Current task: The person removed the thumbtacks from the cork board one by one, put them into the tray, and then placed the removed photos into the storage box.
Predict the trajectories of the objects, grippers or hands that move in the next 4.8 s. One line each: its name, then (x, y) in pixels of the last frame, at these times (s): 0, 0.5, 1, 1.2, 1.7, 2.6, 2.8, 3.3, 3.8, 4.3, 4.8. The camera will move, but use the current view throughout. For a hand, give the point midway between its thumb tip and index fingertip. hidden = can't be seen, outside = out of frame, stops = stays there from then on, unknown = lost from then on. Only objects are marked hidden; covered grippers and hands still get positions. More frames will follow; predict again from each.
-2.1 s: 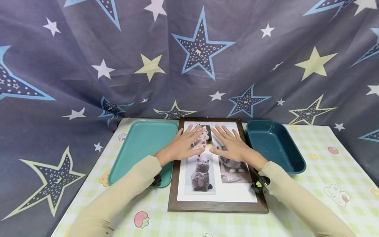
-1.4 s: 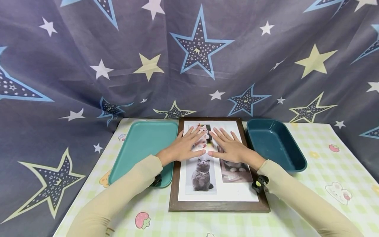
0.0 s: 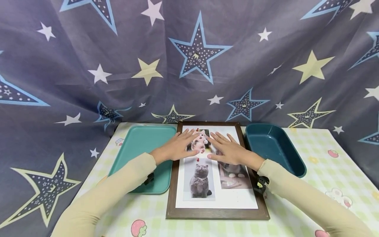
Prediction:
left hand: (194, 141) (189, 127) (185, 125) (187, 125) (190, 127) (193, 130) stops

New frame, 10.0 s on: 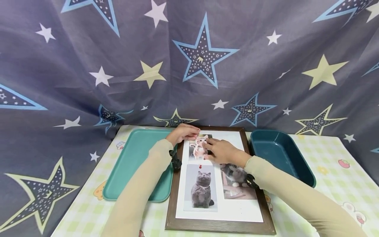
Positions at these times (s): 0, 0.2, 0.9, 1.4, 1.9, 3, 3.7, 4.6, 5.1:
red thumbtack: (199, 132) (196, 133) (191, 132) (183, 126) (172, 125) (158, 136) (156, 140) stops
left hand: (195, 130) (194, 131) (189, 127) (180, 123) (168, 123) (155, 133) (153, 137) stops

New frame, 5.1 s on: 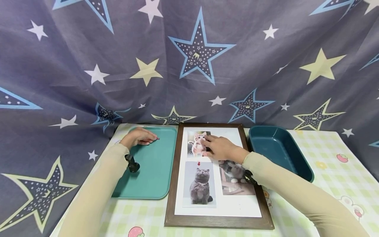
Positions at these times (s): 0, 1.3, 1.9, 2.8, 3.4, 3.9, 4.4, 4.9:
red thumbtack: (158, 139) (167, 135) stops
left hand: (153, 137) (153, 129) (165, 122) (180, 130) (183, 137) (183, 137) stops

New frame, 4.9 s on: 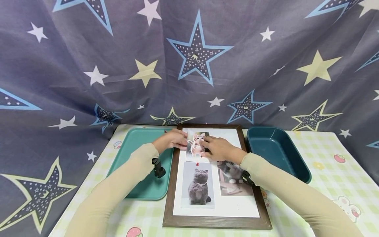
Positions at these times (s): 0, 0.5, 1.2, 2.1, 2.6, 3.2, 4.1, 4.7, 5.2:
pink and white kitten photo: (198, 145) (198, 145) (197, 145) (199, 145) (199, 145) (199, 144) (204, 137) (232, 124) (253, 128)
left hand: (183, 140) (184, 140) (184, 141) (184, 141) (185, 140) (185, 140) (190, 130) (215, 117) (233, 120)
right hand: (195, 147) (196, 147) (195, 148) (232, 136) (275, 132) (287, 145) stops

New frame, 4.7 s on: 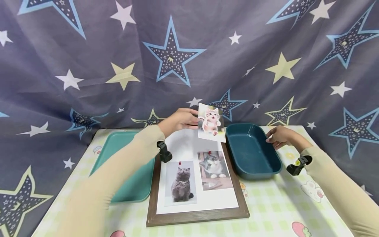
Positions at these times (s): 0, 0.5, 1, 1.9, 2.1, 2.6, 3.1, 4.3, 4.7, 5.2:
pink and white kitten photo: (211, 122) (229, 125) (237, 126) (250, 130) (252, 134) (250, 137) (249, 140) (254, 146) (255, 149) (257, 153)
left hand: (195, 117) (211, 119) (219, 121) (233, 124) (234, 127) (233, 132) (234, 135) (236, 139) (237, 141) (239, 143)

